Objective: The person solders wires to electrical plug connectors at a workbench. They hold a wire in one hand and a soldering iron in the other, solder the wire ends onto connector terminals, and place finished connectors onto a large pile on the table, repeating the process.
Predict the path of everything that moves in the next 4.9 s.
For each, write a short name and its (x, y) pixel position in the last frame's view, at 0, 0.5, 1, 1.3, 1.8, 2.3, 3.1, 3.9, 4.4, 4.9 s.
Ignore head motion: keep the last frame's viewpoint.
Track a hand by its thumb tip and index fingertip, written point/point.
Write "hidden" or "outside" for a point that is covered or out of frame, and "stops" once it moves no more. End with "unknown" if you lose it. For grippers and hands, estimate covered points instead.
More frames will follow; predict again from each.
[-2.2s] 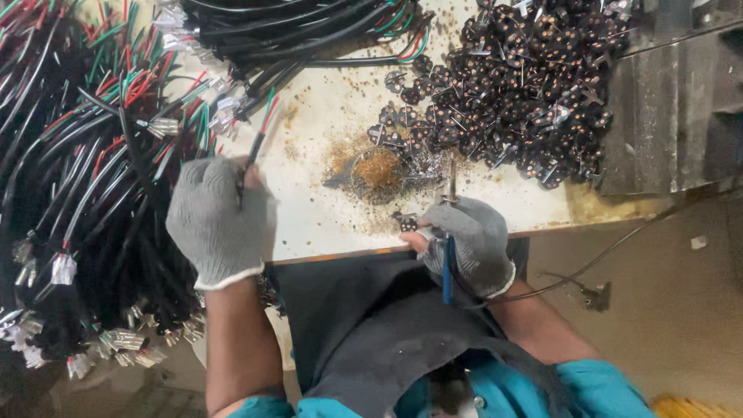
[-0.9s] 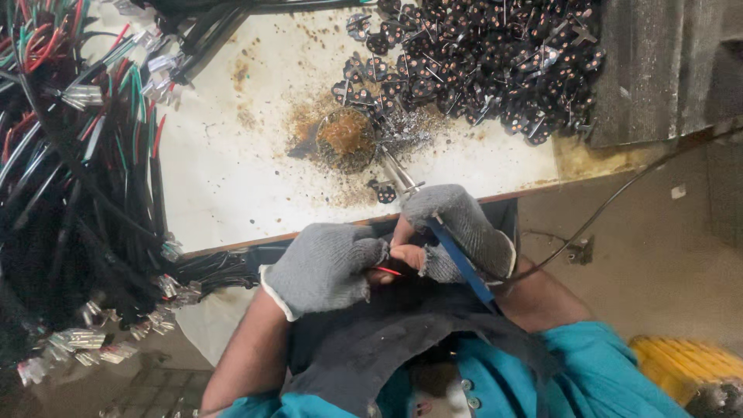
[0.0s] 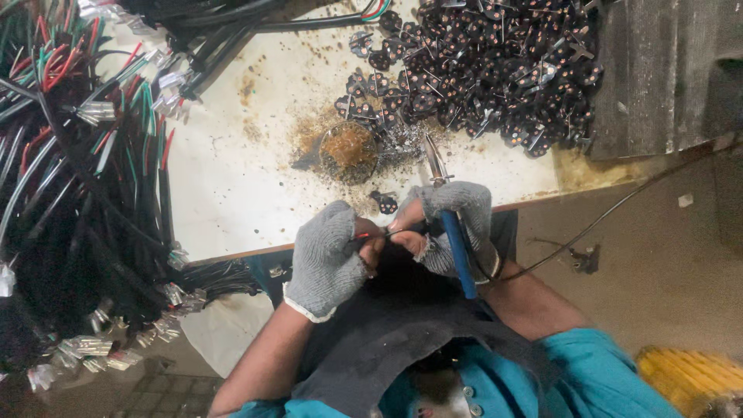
blue-handled soldering iron: (449, 218) (453, 220) (445, 199) (438, 215) (423, 224) (444, 256) (440, 269) (450, 267) (441, 263) (451, 260)
black cable with red and green wires: (358, 240) (361, 240) (298, 181) (306, 181) (330, 243) (366, 230) (374, 229) (374, 225) stops
left hand: (377, 245)/(374, 240) (382, 243)/(372, 239) (322, 175)/(310, 179) (329, 173)/(315, 179) (355, 230)/(348, 230) (372, 233)/(364, 226) (377, 236)/(372, 218) (378, 234)/(369, 221) stops
right hand: (392, 233)/(400, 228) (396, 236)/(400, 230) (401, 191)/(415, 191) (398, 210)/(410, 211) (393, 231)/(396, 216) (415, 266)/(419, 239) (432, 280)/(438, 284) (433, 267)/(423, 248) (431, 272)/(430, 260) (427, 262)/(426, 248)

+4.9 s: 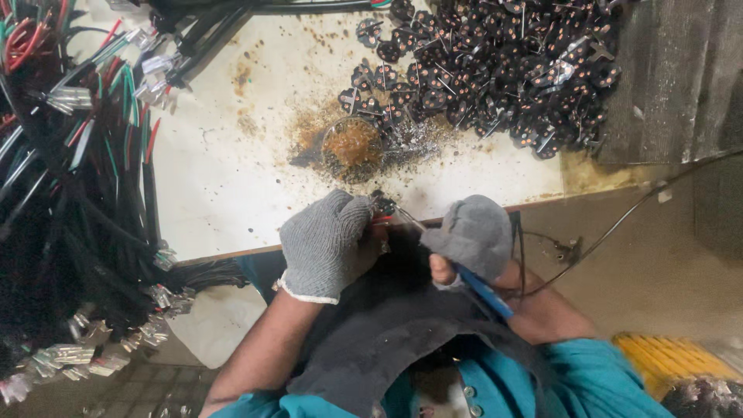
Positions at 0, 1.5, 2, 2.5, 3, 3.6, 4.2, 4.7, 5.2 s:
blue-handled soldering iron: (450, 259) (458, 220) (451, 220) (474, 201) (468, 203) (459, 202) (438, 226) (426, 217) (422, 218)
black cable with red and green wires: (374, 219) (363, 233) (363, 236) (287, 198) (289, 176) (282, 204) (376, 237) (365, 209) (367, 211)
round black plug connector: (384, 206) (372, 194) (363, 189) (274, 140) (283, 113) (272, 138) (402, 217) (381, 205) (379, 202)
left hand: (379, 228)/(371, 216) (378, 239)/(372, 236) (384, 243)/(371, 238) (329, 189)/(309, 202) (321, 164)/(308, 170) (325, 190)/(308, 203) (380, 283)/(369, 270) (366, 222)/(360, 216) (368, 219)/(360, 215)
right hand: (425, 261)/(425, 247) (398, 241)/(403, 220) (394, 230)/(400, 228) (412, 203)/(419, 201) (409, 200)/(416, 197) (403, 203)/(413, 198) (402, 220)/(402, 212) (393, 212)/(394, 199) (391, 211)/(392, 207)

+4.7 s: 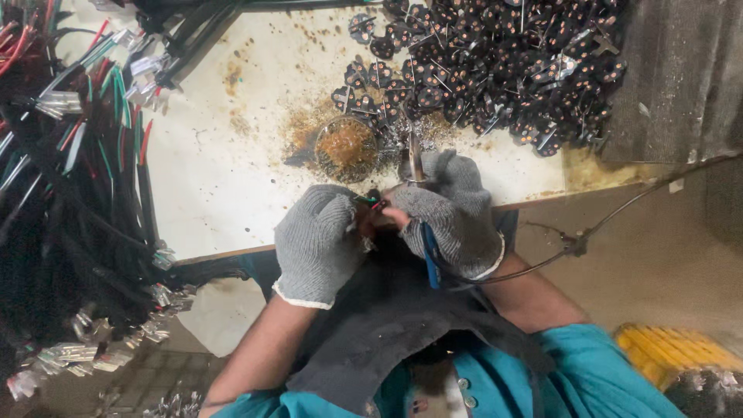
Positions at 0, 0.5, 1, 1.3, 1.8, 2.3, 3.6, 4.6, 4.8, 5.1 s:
blue-handled soldering iron: (424, 215) (419, 216) (437, 255) (440, 258) (440, 257) (447, 261) (448, 256) (454, 265) (462, 260) (437, 215)
left hand: (363, 219)/(357, 214) (365, 216)/(357, 213) (368, 214)/(361, 210) (372, 215)/(363, 212) (371, 217)/(362, 211) (373, 210)/(361, 210) stops
right hand: (391, 210)/(392, 197) (389, 209)/(389, 206) (411, 264)/(411, 243) (420, 260)/(416, 242) (424, 258)/(417, 240) (427, 257)/(419, 240) (425, 253)/(416, 238) (428, 256)/(420, 244) (429, 249)/(430, 236) (402, 211)/(404, 215)

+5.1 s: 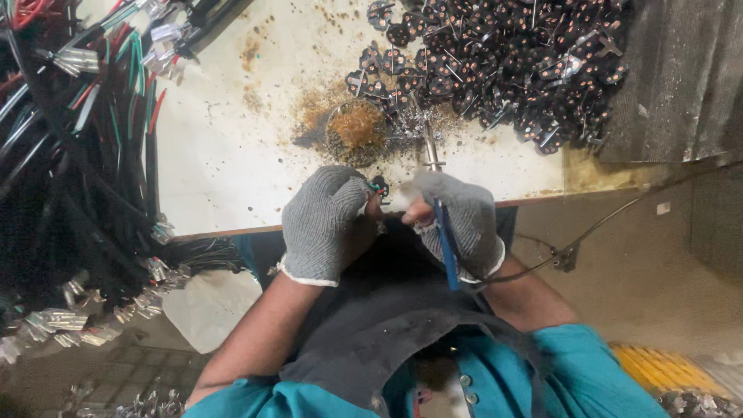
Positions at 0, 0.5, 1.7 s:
blue-handled soldering iron: (440, 207) (427, 197) (571, 140)
black cable with red and green wires: (374, 200) (371, 198) outside
round black plug connector: (378, 186) (379, 184) (335, 34)
left hand: (376, 196)/(366, 196) (368, 203)/(366, 195) (376, 245)/(371, 230)
right hand: (405, 200)/(407, 205) (389, 195)/(385, 185) (500, 115)/(524, 121)

